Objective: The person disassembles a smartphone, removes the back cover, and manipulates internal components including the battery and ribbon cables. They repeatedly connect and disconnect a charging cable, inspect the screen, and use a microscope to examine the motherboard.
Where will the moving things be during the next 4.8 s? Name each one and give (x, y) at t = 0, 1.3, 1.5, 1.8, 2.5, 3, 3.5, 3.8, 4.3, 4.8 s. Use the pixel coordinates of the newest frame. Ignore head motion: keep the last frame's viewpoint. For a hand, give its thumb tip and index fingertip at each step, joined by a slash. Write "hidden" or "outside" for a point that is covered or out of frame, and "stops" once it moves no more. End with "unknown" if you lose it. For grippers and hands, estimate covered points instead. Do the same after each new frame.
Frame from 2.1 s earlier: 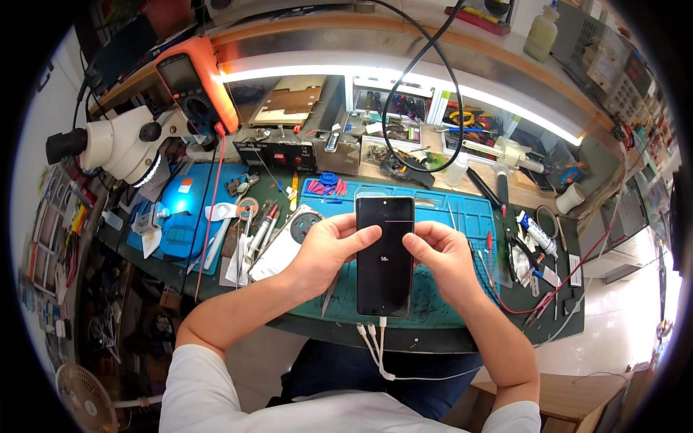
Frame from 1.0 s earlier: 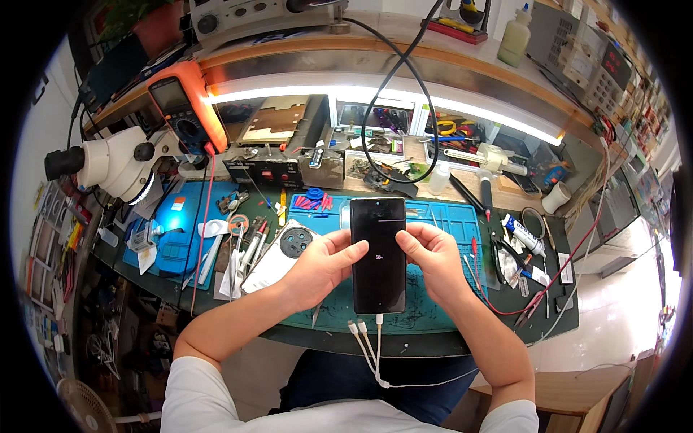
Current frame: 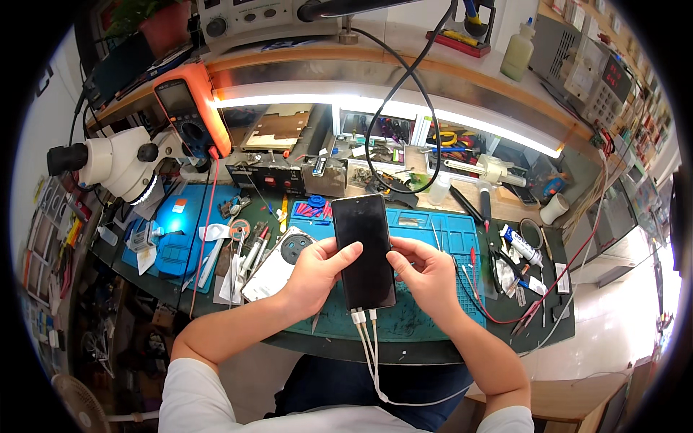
smartphone with black screen and exposed internals: (364, 252) (366, 252) (365, 253) (361, 249) (361, 248) (375, 263) (373, 282) (369, 287) stops
white multi-head charging cable: (380, 393) (381, 392) (378, 390) (388, 388) (392, 388) (434, 385) (453, 384) (428, 387) (420, 387) (421, 388)
left hand: (357, 245)/(367, 244) (358, 246)/(368, 243) (357, 247)/(367, 237) (346, 242)/(358, 236) (353, 245)/(330, 193) (347, 255)/(362, 217) (357, 271)/(363, 213) (362, 270)/(363, 214) (365, 273)/(368, 218) (367, 268)/(370, 225)
right hand: (391, 256)/(389, 241) (388, 260)/(382, 248) (384, 268)/(378, 250) (374, 276)/(367, 242) (364, 297)/(372, 240) (383, 290)/(376, 252) (393, 275)/(365, 284) (385, 264)/(351, 290) stops

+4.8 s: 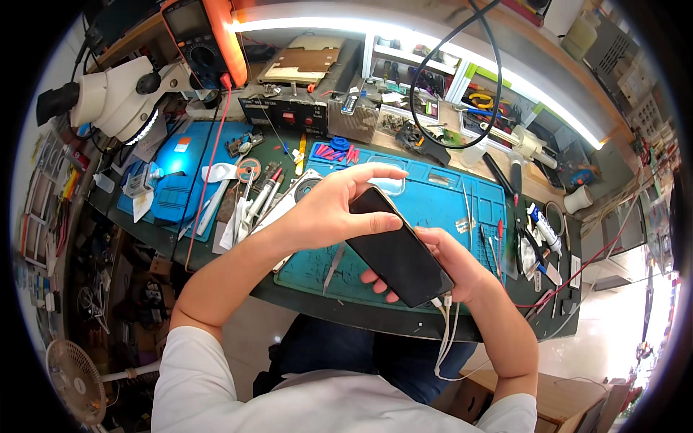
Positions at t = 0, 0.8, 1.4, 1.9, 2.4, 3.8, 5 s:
white multi-head charging cable: (437, 369) (437, 370) (436, 370) (436, 369) (435, 368) (430, 364) (412, 356)
left hand: (398, 225)/(402, 177) (387, 205)/(385, 157) (390, 234)/(403, 176) (390, 233)/(401, 174) (388, 231)/(399, 174) (391, 217)/(393, 210) (400, 218)/(402, 206)
right hand: (413, 226)/(370, 249) (413, 227)/(371, 247) (419, 223)/(374, 241) (417, 221)/(372, 243) (419, 223)/(374, 241) (407, 224)/(404, 224) (415, 221)/(410, 233)

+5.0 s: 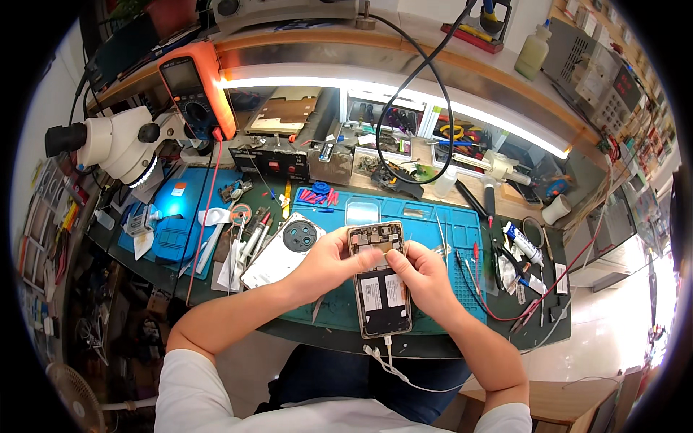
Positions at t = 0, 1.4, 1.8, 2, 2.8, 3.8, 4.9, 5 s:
smartphone with black screen and exposed internals: (380, 280) (375, 279) (367, 264) (365, 257) (391, 246) (385, 245) (379, 249) (379, 252)
left hand: (376, 251)/(378, 240) (377, 258)/(372, 239) (362, 239)/(361, 224) (354, 232)/(356, 219) (365, 231)/(377, 229) (360, 237)/(371, 229) (365, 238)/(376, 236) (366, 240)/(376, 238)
right hand: (390, 253)/(388, 264) (385, 255)/(382, 263) (377, 268)/(374, 258) (379, 267)/(387, 231) (421, 252)/(369, 242) (408, 238)/(367, 234) (397, 253)/(386, 243) (397, 253)/(387, 244)

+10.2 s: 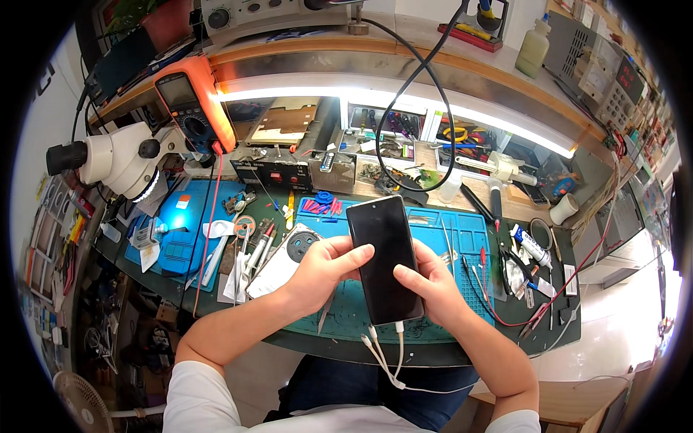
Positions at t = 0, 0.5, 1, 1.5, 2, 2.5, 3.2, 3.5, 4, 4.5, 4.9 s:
smartphone with black screen and exposed internals: (386, 261) (387, 255) (383, 259) (370, 268) (367, 273) (376, 289) (378, 291) (378, 291) (377, 291) (378, 291) (377, 284)
white multi-head charging cable: (397, 383) (402, 385) (414, 390) (400, 384) (397, 385) (392, 387) (402, 386) (402, 384) (402, 384) (402, 385) (403, 379)
left hand: (369, 248)/(382, 247) (368, 244)/(372, 230) (371, 259)/(381, 243) (365, 246)/(372, 243) (369, 248)/(377, 245) (379, 267)/(388, 260) (375, 270)/(384, 265) (375, 269)/(385, 266) (375, 270)/(385, 265) (376, 271)/(386, 265) (375, 261)/(385, 256)
right hand: (400, 264)/(387, 241) (412, 252)/(373, 246) (382, 281)/(386, 240) (391, 273)/(394, 239) (389, 279)/(389, 246) (389, 272)/(388, 258) (386, 269)/(386, 262) (385, 268)/(384, 260) (384, 268)/(383, 259) (385, 268)/(382, 258) (392, 266)/(387, 248)

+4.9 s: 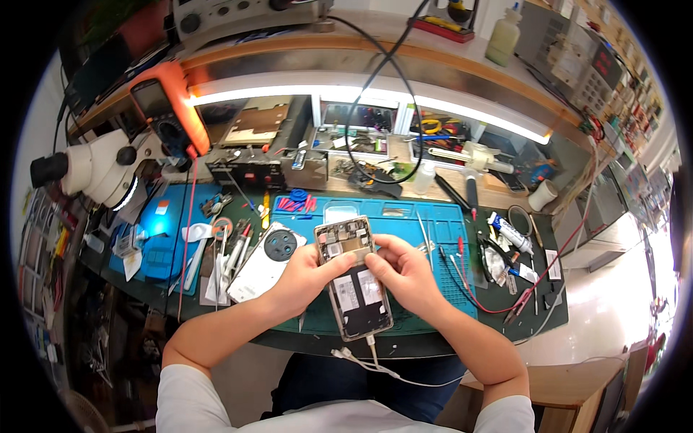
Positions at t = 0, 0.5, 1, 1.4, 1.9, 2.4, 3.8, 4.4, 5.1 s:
smartphone with black screen and exposed internals: (354, 278) (349, 270) (356, 253) (366, 256) (360, 250) (351, 251) (381, 242) (335, 243) (315, 226)
white multi-head charging cable: (388, 371) (385, 375) (398, 385) (404, 375) (411, 384) (421, 381) (413, 375) (417, 372) (426, 336)
left hand: (350, 255)/(360, 250) (343, 248)/(354, 243) (345, 244)/(357, 233) (338, 235)/(328, 195) (352, 263)/(336, 194) (353, 276)/(328, 197) (334, 237)/(331, 203) (322, 234)/(330, 225) (297, 215)/(304, 213)
right hand: (368, 259)/(362, 241) (366, 265)/(369, 244) (355, 293)/(362, 233) (380, 280)/(351, 244) (366, 287)/(358, 235) (360, 290)/(352, 238) (397, 248)/(358, 236) (355, 275)/(369, 227) (369, 257)/(374, 249)

